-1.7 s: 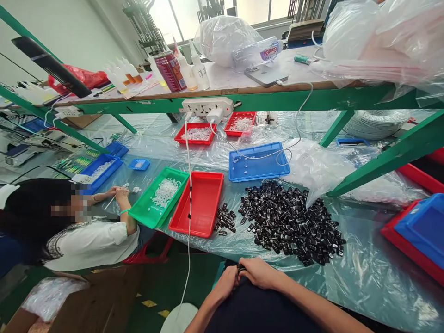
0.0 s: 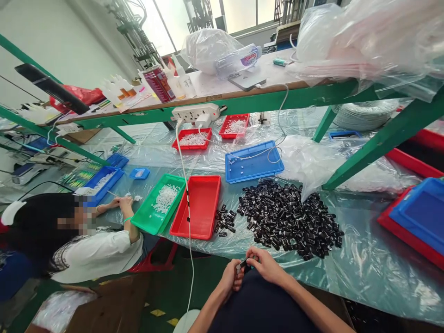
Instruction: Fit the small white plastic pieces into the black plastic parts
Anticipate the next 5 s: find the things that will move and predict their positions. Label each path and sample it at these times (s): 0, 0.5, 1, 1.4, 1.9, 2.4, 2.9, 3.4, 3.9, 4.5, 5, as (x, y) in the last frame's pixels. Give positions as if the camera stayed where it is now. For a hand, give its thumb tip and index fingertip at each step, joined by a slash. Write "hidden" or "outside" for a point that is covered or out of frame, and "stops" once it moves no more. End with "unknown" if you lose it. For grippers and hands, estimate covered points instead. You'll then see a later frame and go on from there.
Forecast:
handful of small white plastic pieces: (238, 268) (245, 272) (239, 265) (228, 254) hidden hidden hidden hidden hidden hidden hidden
small black plastic part: (244, 263) (247, 264) (244, 258) (234, 232) hidden hidden hidden hidden hidden hidden hidden
small black plastic part: hidden hidden hidden hidden hidden (233, 227) (248, 271) (231, 266) (223, 235) hidden hidden
left hand: (240, 259)/(242, 271) (245, 262)/(245, 274) (241, 259)/(242, 269) (229, 257)/(230, 257) (227, 236)/(229, 249) (222, 243)/(222, 260) (246, 269)/(241, 281) (231, 265)/(225, 275) (211, 235)/(205, 244) stops
right hand: (248, 260)/(247, 262) (250, 262)/(249, 263) (247, 255)/(247, 255) (235, 228)/(236, 230) (242, 216)/(242, 215) (236, 230)/(234, 228) (254, 274)/(249, 276) (238, 269)/(234, 272) (221, 240)/(221, 243) (240, 214)/(236, 208) (217, 226)/(222, 229)

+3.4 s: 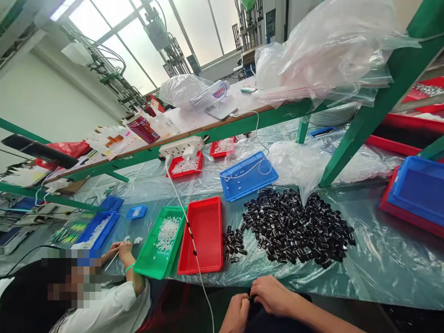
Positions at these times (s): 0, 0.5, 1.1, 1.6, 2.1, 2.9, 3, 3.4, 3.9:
small black plastic part: (250, 297) (234, 261) hidden hidden hidden hidden hidden hidden hidden
small black plastic part: hidden hidden hidden (229, 256) (232, 269) (232, 261) hidden hidden hidden
left hand: (250, 296)/(246, 309) (223, 265)/(218, 277) (220, 265)/(222, 276) (220, 262)/(220, 275) (230, 263)/(230, 276) (224, 262)/(222, 272) (220, 265)/(219, 272) (215, 267)/(218, 270) (217, 252)/(220, 260)
right hand: (258, 299)/(255, 303) (234, 267)/(234, 270) (247, 232)/(243, 227) (226, 252)/(232, 254) (230, 266)/(235, 265) (229, 249)/(237, 248) (236, 239)/(241, 234) (248, 223)/(246, 222) (232, 235)/(238, 237)

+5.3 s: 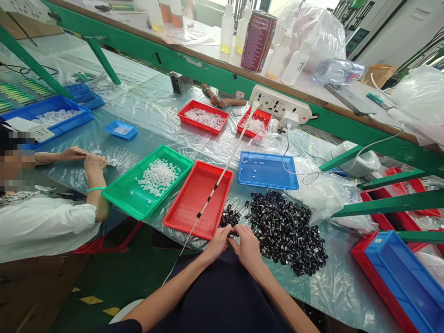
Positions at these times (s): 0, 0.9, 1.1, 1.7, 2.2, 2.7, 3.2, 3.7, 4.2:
handful of small white plastic pieces: hidden hidden hidden (234, 246) (232, 248) (225, 244) (219, 241) (214, 238) (215, 242)
small black plastic part: (232, 232) (239, 248) (240, 249) (244, 245) (243, 240) (240, 238) (240, 237) (235, 233) hidden
left hand: (232, 224)/(233, 236) (233, 244)/(235, 257) (234, 249)/(234, 259) (234, 246)/(234, 250) (238, 242)/(236, 249) (237, 243)/(233, 246) (236, 240)/(233, 246) (219, 231)/(218, 239) (219, 235)/(217, 242)
right hand: (232, 236)/(232, 236) (239, 253)/(236, 245) (240, 255)/(237, 248) (245, 248)/(243, 242) (243, 244)/(241, 239) (240, 242)/(238, 237) (239, 242)/(238, 235) (232, 231)/(234, 231) (250, 221)/(247, 214)

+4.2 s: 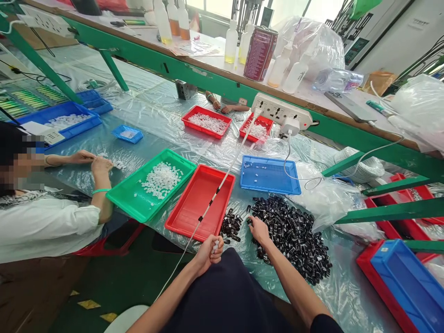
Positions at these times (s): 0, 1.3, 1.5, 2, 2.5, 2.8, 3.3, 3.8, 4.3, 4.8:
handful of small white plastic pieces: (216, 246) (216, 242) (219, 242) hidden hidden hidden (226, 250) (229, 250) (234, 252) (235, 253)
small black plastic part: hidden (248, 211) (243, 215) (237, 233) (239, 237) (237, 240) (235, 235) (239, 233) (243, 240) (243, 242)
left hand: (220, 240)/(218, 247) (220, 236)/(219, 242) (224, 233)/(220, 243) (236, 230)/(231, 247) (240, 242)/(229, 256) (236, 240)/(231, 255) (231, 242)/(232, 250) (234, 244)/(235, 249) (241, 245)/(240, 254) (241, 246)/(239, 255)
right hand: (251, 226)/(248, 219) (246, 212)/(249, 215) (242, 215)/(243, 222) (239, 233)/(240, 236) (240, 238)/(241, 245) (237, 237)/(238, 242) (237, 235)/(238, 243) (241, 234)/(238, 234) (245, 231)/(240, 227) (246, 233)/(241, 229)

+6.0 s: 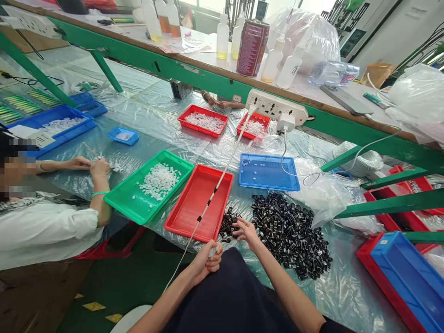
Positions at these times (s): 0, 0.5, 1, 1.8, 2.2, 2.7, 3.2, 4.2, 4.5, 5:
handful of small white plastic pieces: (212, 252) (217, 249) (215, 248) (227, 257) (225, 254) (224, 250) (227, 253) hidden hidden (208, 246)
small black plastic part: hidden hidden (256, 223) (239, 253) (238, 254) (243, 249) (243, 256) (239, 256) (235, 245) hidden
left hand: (220, 246)/(217, 253) (224, 244)/(221, 251) (223, 241)/(219, 249) (235, 248)/(232, 259) (236, 251)/(231, 260) (229, 244)/(229, 253) (233, 248)/(232, 255) (234, 256)/(229, 264) (229, 241)/(223, 251) (213, 237)/(211, 247)
right hand: (238, 220)/(238, 219) (254, 226)/(253, 221) (252, 224)/(249, 220) (241, 259)/(235, 252) (240, 259)/(235, 253) (241, 254)/(237, 249) (243, 251)/(242, 264) (239, 261)/(241, 268) (237, 249)/(239, 257) (235, 229)/(237, 220)

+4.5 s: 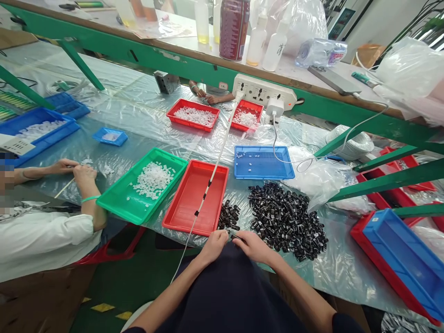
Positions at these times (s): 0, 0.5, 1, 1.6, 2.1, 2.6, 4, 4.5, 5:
handful of small white plastic pieces: hidden (206, 240) (215, 238) (220, 238) (219, 237) hidden hidden hidden hidden
small black plastic part: hidden hidden hidden hidden (250, 218) (249, 216) (233, 231) (236, 235) (233, 232)
left hand: (226, 233)/(221, 243) (210, 231)/(209, 240) (219, 229)/(221, 237) (225, 232)/(226, 234) (225, 225)/(221, 237) (226, 220)/(223, 235) (233, 235)/(222, 246) (233, 235)/(227, 246) (229, 235)/(222, 242)
right hand: (235, 240)/(238, 246) (233, 221)/(234, 212) (258, 227)/(253, 218) (252, 223)/(252, 219) (252, 220)/(252, 219) (250, 220)/(249, 218) (236, 237)/(233, 236) (237, 237)/(234, 238) (234, 234)/(230, 234)

